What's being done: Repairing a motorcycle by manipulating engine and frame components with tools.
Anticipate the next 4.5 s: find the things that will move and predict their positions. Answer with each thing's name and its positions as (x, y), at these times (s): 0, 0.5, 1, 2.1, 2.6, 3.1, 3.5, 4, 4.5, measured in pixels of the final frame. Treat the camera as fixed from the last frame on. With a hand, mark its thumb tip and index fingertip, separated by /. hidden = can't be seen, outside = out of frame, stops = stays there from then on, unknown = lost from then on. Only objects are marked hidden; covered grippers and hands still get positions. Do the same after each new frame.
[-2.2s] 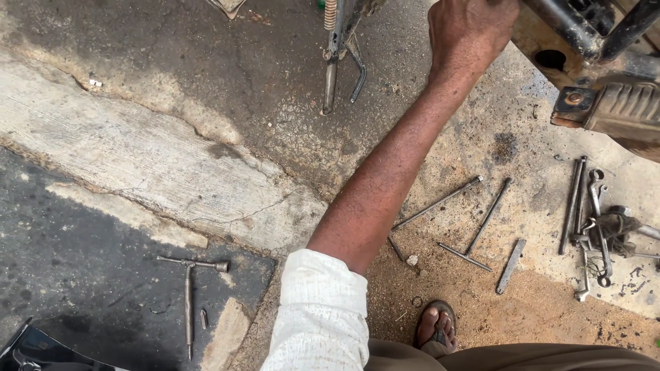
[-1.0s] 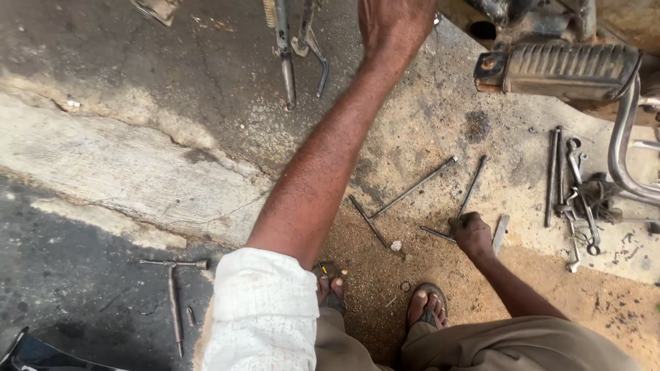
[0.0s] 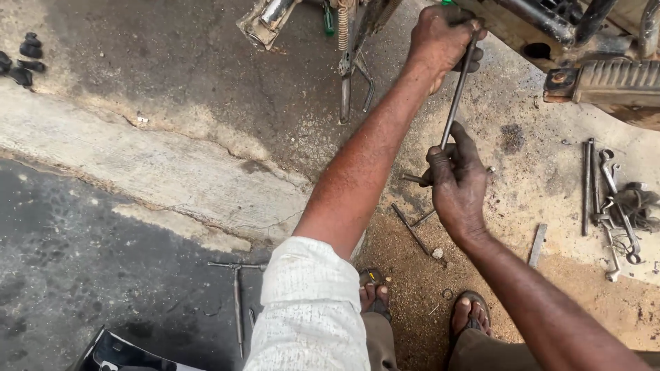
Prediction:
T-handle socket wrench: (452, 118) (460, 112) (452, 101) (430, 95) (426, 104) (431, 103) (422, 104) (417, 104) (424, 95)
left hand: (471, 28)/(467, 17) (477, 11)/(482, 9) (476, 34)/(475, 9) (414, 155)/(408, 136) (402, 163)/(389, 144) (420, 169)/(385, 136) (420, 163)/(419, 160) (414, 163)/(424, 139) (422, 151)/(416, 152)
right hand: (437, 153)/(450, 129) (447, 138)/(468, 113) (438, 128)/(456, 104) (443, 89)/(427, 94) (429, 85)/(421, 87) (437, 79)/(424, 82) (435, 77)/(422, 79) (434, 69)/(422, 72) (438, 66)/(426, 68)

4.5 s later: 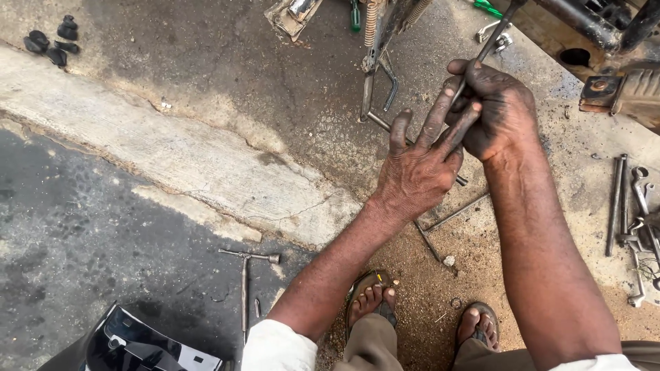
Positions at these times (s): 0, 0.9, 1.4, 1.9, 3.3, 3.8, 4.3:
T-handle socket wrench: (456, 95) (456, 99) (460, 97) (455, 96) (463, 109) (462, 105) (452, 103)
left hand: (447, 153)/(441, 153) (438, 152)/(415, 114) (425, 152)/(429, 130) (431, 151)/(444, 128) (432, 160)/(435, 145) (427, 165)/(402, 137) (447, 152)/(458, 125)
right hand: (475, 65)/(461, 67) (483, 56)/(463, 62) (486, 50)/(467, 56) (492, 47)/(471, 49) (501, 45)/(479, 51) (499, 46)/(488, 46) (503, 30)/(500, 45)

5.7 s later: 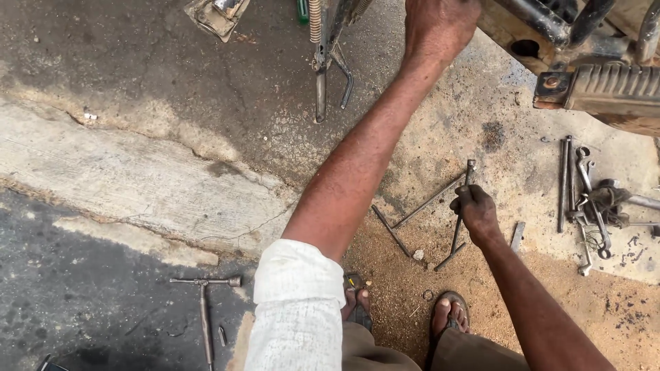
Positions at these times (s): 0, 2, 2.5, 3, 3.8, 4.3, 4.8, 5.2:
T-handle socket wrench: (460, 216) (455, 234) (456, 236) (451, 249) (469, 251) stops
right hand: (463, 190)/(455, 193) (452, 211)/(452, 219) (448, 214)/(449, 220) (445, 225)/(446, 230) (463, 225)/(465, 232) (555, 249)/(554, 250) outside outside/(587, 369)

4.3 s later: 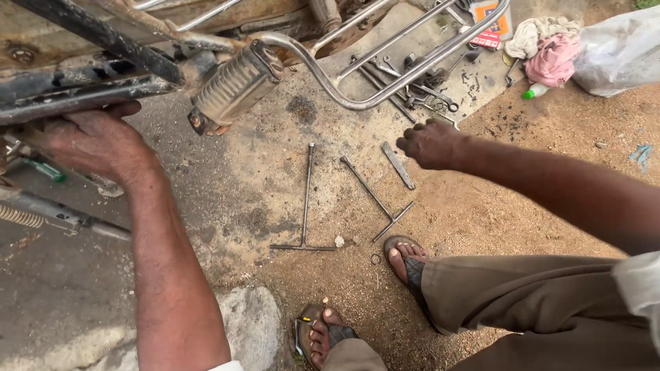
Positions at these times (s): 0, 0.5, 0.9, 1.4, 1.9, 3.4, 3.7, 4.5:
black-handled scissors: hidden (468, 6) (468, 6) (468, 6) (468, 6) (457, 22) outside (440, 114)
small yellowish foil piece: hidden hidden hidden (447, 19) (447, 28) (421, 139) (460, 98) (457, 65)
left hand: (60, 99)/(81, 97) (79, 101)/(87, 96) (67, 95)/(63, 103) (216, 148)/(220, 153) (360, 162)/(357, 161) (407, 149)/(404, 144) (446, 117)/(442, 117) (446, 77)/(441, 77)
right hand: (412, 150)/(414, 149) (560, 206)/(563, 195) (521, 198)/(521, 190) (481, 137)/(480, 139) (438, 37)/(442, 37) (446, 37)/(449, 22) (487, 15)/outside (446, 150)/(434, 140)

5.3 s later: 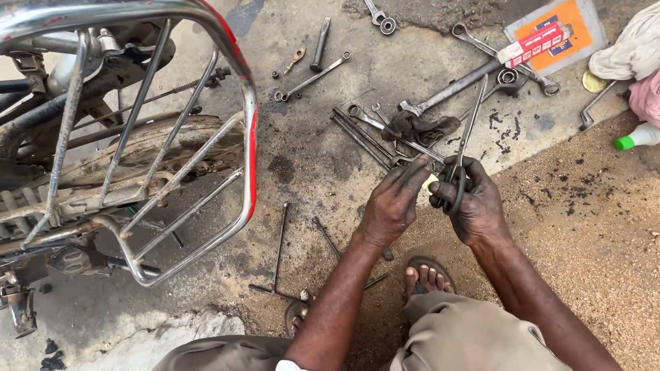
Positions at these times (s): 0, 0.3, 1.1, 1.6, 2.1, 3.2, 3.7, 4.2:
black-handled scissors: (463, 146) (462, 151) (424, 203) (426, 203) (429, 209) (444, 220) stops
small yellowish foil piece: (430, 182) (424, 179) (412, 177) (413, 178) (417, 182) (419, 186) (425, 181) (430, 180)
left hand: (415, 183)/(423, 165) (419, 184)/(418, 180) (414, 179)/(414, 174) (415, 180)/(414, 176) (419, 183)/(419, 182) (412, 191)/(400, 159) (419, 191)/(418, 182) (424, 188)/(427, 186)
right hand: (436, 186)/(447, 164) (431, 185)/(449, 163) (428, 238)/(425, 210) (430, 236)/(428, 206) (427, 240)/(429, 213) (456, 251)/(443, 228) (453, 249)/(444, 224) (456, 245)/(442, 221)

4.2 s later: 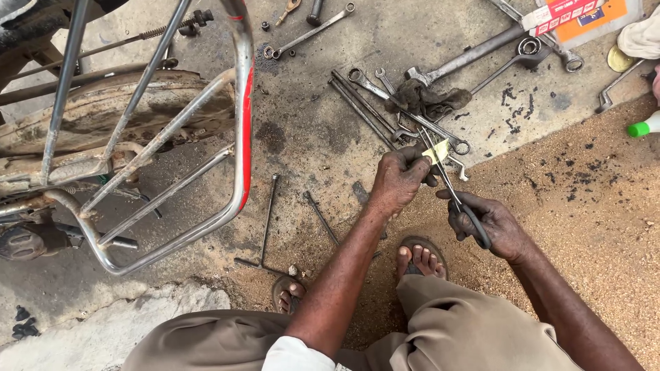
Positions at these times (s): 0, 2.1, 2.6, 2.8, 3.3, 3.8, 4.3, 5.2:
black-handled scissors: (453, 192) (455, 66) stops
small yellowish foil piece: (436, 153) hidden (220, 249) (202, 255) (191, 249) (144, 282) (142, 251) hidden
left hand: (428, 161)/(430, 158) (275, 249)/(273, 255) (216, 264)/(227, 253) (189, 261)/(192, 238) (184, 254)/(187, 246) (144, 289)/(143, 285) (147, 255)/(141, 253) (69, 180)/(88, 184)

